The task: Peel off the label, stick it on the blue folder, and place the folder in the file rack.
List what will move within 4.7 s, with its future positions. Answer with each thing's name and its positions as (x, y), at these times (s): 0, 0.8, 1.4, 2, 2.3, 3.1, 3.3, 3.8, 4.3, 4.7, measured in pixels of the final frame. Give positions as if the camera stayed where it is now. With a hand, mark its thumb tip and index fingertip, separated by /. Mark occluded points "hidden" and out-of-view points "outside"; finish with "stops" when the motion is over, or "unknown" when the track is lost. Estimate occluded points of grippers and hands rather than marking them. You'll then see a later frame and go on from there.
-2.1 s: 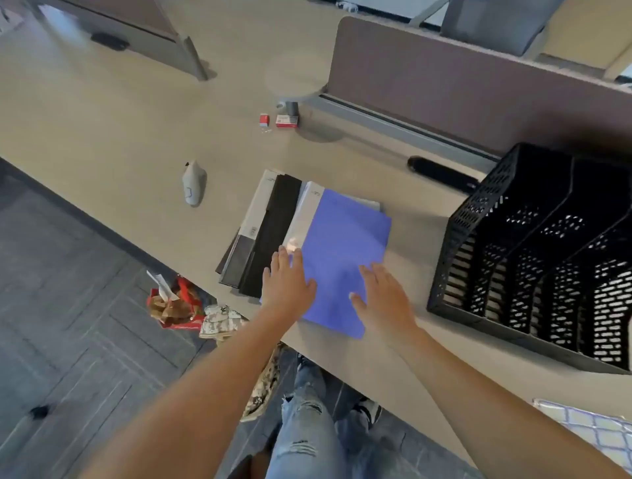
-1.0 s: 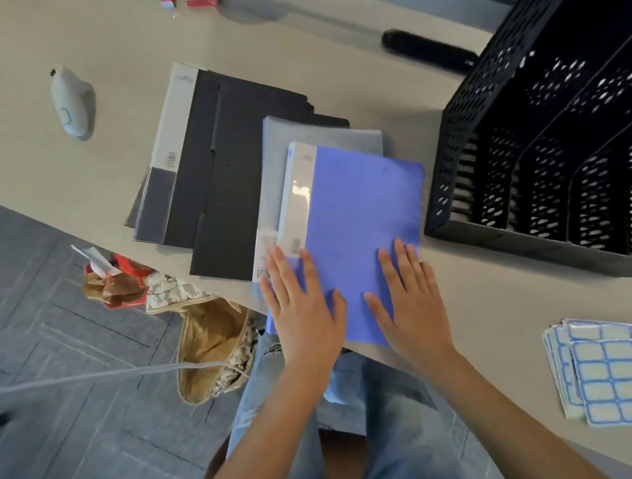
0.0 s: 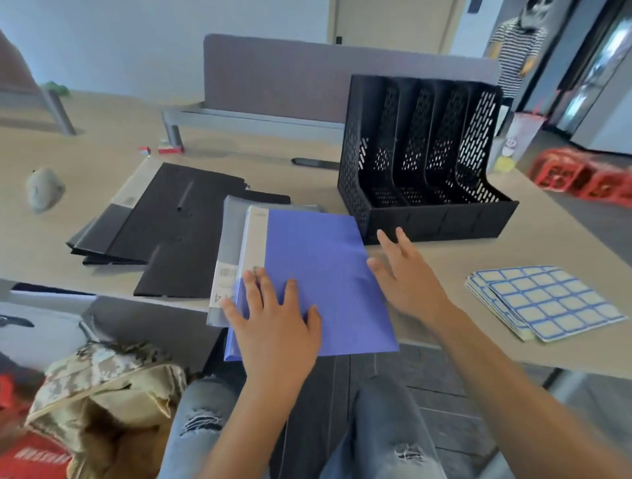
blue folder: (308, 275) (318, 265) (377, 281) (368, 282) stops
blue-bordered label sheet: (553, 302) (553, 302) (553, 302) (553, 302) (543, 298) (549, 322) (557, 326) (563, 325) (565, 326) (569, 329)
left hand: (309, 309)/(287, 285) (320, 290)/(299, 266) (385, 314)/(358, 284) (510, 325)/(482, 290) (517, 331)/(484, 300) (541, 351)/(553, 349) (548, 351)/(557, 346) (548, 348)/(554, 334) (541, 348)/(543, 326) (548, 347)/(548, 325)
right hand: (372, 260)/(381, 232) (370, 234)/(377, 215) (417, 289)/(425, 263) (531, 337)/(549, 305) (546, 336)/(550, 332) (560, 373)/(555, 364) (557, 374)/(562, 363) (553, 363)/(559, 346) (560, 356)/(563, 346) (562, 356)/(563, 351)

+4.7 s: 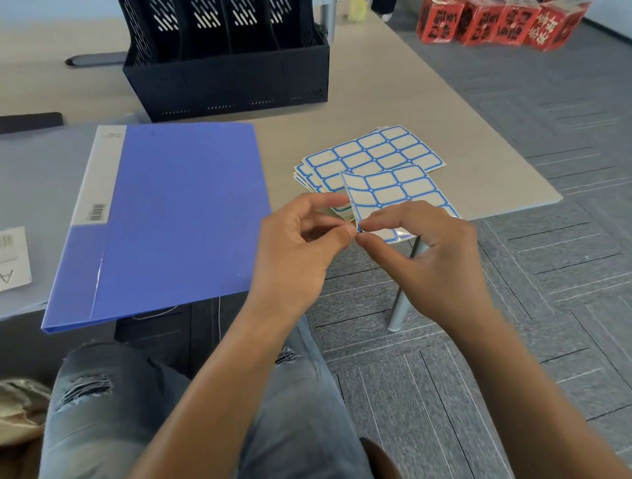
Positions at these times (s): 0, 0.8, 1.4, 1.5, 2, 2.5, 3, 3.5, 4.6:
left hand: (350, 229)/(348, 203) (351, 235)/(335, 238) (349, 224)/(355, 221) (352, 222)/(357, 219) (355, 226)/(358, 232) (355, 229)/(361, 229) (353, 226)/(354, 235) stops

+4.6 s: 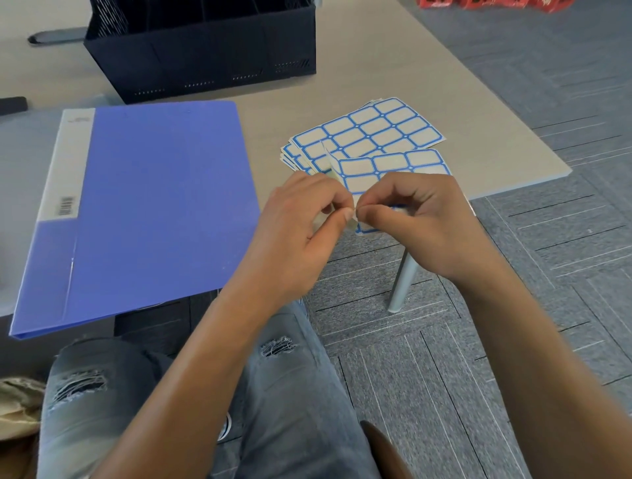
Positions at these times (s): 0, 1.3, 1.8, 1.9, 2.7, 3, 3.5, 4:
blue-bordered label sheet: (395, 170) (400, 178) (384, 168) (386, 168) (386, 160) (400, 165) (409, 165) (389, 176)
small white label sticker: hidden hidden hidden hidden hidden hidden (356, 195) (350, 174)
left hand: (347, 210)/(346, 217) (332, 192)/(339, 201) (333, 197)/(337, 196) (334, 197)/(339, 198) (346, 210)/(349, 214) (346, 214)/(350, 216) (340, 199)/(344, 202) (329, 182)/(341, 174)
right hand: (362, 213)/(363, 217) (358, 213)/(362, 195) (350, 212)/(351, 200) (349, 209)/(351, 199) (359, 211)/(364, 217) (363, 221)/(365, 222) (370, 202)/(372, 199) (361, 193)/(365, 158)

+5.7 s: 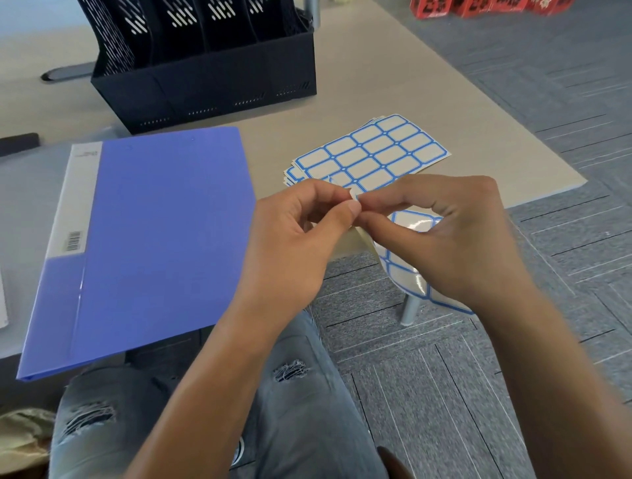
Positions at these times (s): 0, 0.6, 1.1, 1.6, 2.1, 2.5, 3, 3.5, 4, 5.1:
blue folder: (145, 239) (145, 239) (145, 239) (145, 239) (145, 239) (145, 239) (145, 239) (145, 239) (145, 239) (186, 233)
blue-bordered label sheet: (411, 255) (398, 239) (398, 225) (395, 226) (387, 234) (389, 227) (415, 217) (399, 211) stops
small white label sticker: (357, 196) (360, 197) (356, 201) (355, 203) (355, 198) (360, 207) (362, 217) (376, 168) (310, 181) (195, 160)
left hand: (355, 205)/(359, 208) (359, 207)/(364, 205) (348, 210)/(354, 215) (355, 215)/(359, 220) (355, 211)/(358, 216) (356, 217)/(358, 218) (334, 219)/(337, 231) (311, 205)/(302, 196) (299, 184)/(308, 193) (99, 169)/(74, 191)
right hand: (364, 216)/(361, 206) (375, 214)/(371, 217) (370, 214)/(366, 219) (370, 212)/(363, 213) (363, 207)/(365, 207) (362, 203)/(364, 208) (363, 215)/(371, 223) (390, 170)/(390, 179) (329, 207)/(320, 192) (208, 151)/(211, 159)

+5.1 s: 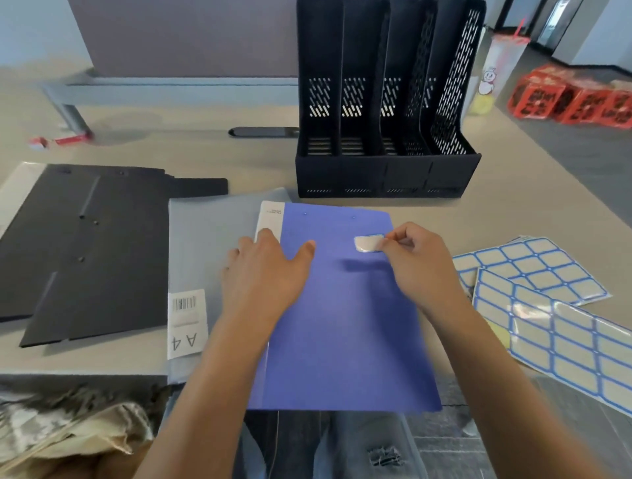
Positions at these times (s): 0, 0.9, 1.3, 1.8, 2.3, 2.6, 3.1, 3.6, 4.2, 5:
blue folder: (336, 298) (349, 365) (359, 332) (374, 345) (397, 366) (403, 371) (414, 369) (406, 367) (384, 348) (393, 351)
small white label sticker: (369, 243) (398, 311) (431, 274) (451, 229) (454, 265) (474, 255) (434, 297) (440, 298) (484, 265) (477, 247)
left hand: (308, 240)/(272, 246) (285, 289)/(265, 299) (299, 278)/(280, 258) (399, 211)/(392, 174) (407, 184)/(410, 202) (421, 185)/(423, 206) (449, 192)/(440, 216) (396, 281)/(402, 265) (431, 247)/(448, 221) (445, 249)/(469, 222)
right hand: (383, 239)/(385, 246) (416, 310)/(414, 311) (447, 275)/(448, 280) (467, 236)/(458, 247) (458, 271)/(461, 282) (499, 266)/(501, 276) (458, 292)/(460, 301) (465, 294)/(470, 307) (517, 262)/(517, 268) (508, 246)/(501, 251)

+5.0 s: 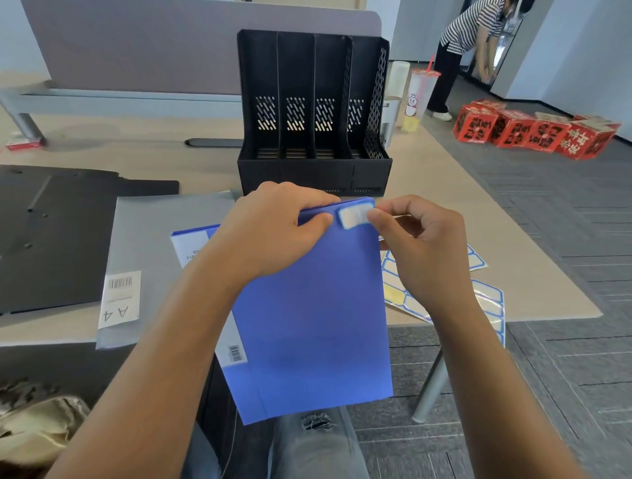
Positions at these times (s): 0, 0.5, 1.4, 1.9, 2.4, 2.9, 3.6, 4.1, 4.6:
blue folder: (298, 301) (298, 309) (300, 315) (304, 309) (313, 306) (336, 261) (330, 129) (310, 141) (305, 121)
small white label sticker: (355, 214) (355, 219) (358, 224) (366, 219) (384, 212) (416, 132) (445, 3) (409, 41) (397, 4)
left hand: (324, 211)/(346, 195) (348, 213)/(342, 211) (340, 219)/(338, 214) (345, 212)/(354, 202) (363, 205)/(361, 210) (387, 120)/(393, 120) (267, 81)/(254, 77) (252, 106)/(233, 103) (249, 75)/(237, 81)
right hand: (377, 213)/(371, 216) (372, 215)/(369, 218) (375, 223)/(374, 225) (381, 219)/(381, 206) (401, 209)/(389, 209) (420, 185)/(405, 196) (434, 57)/(416, 54) (399, 24)/(392, 66) (368, 136)/(358, 120)

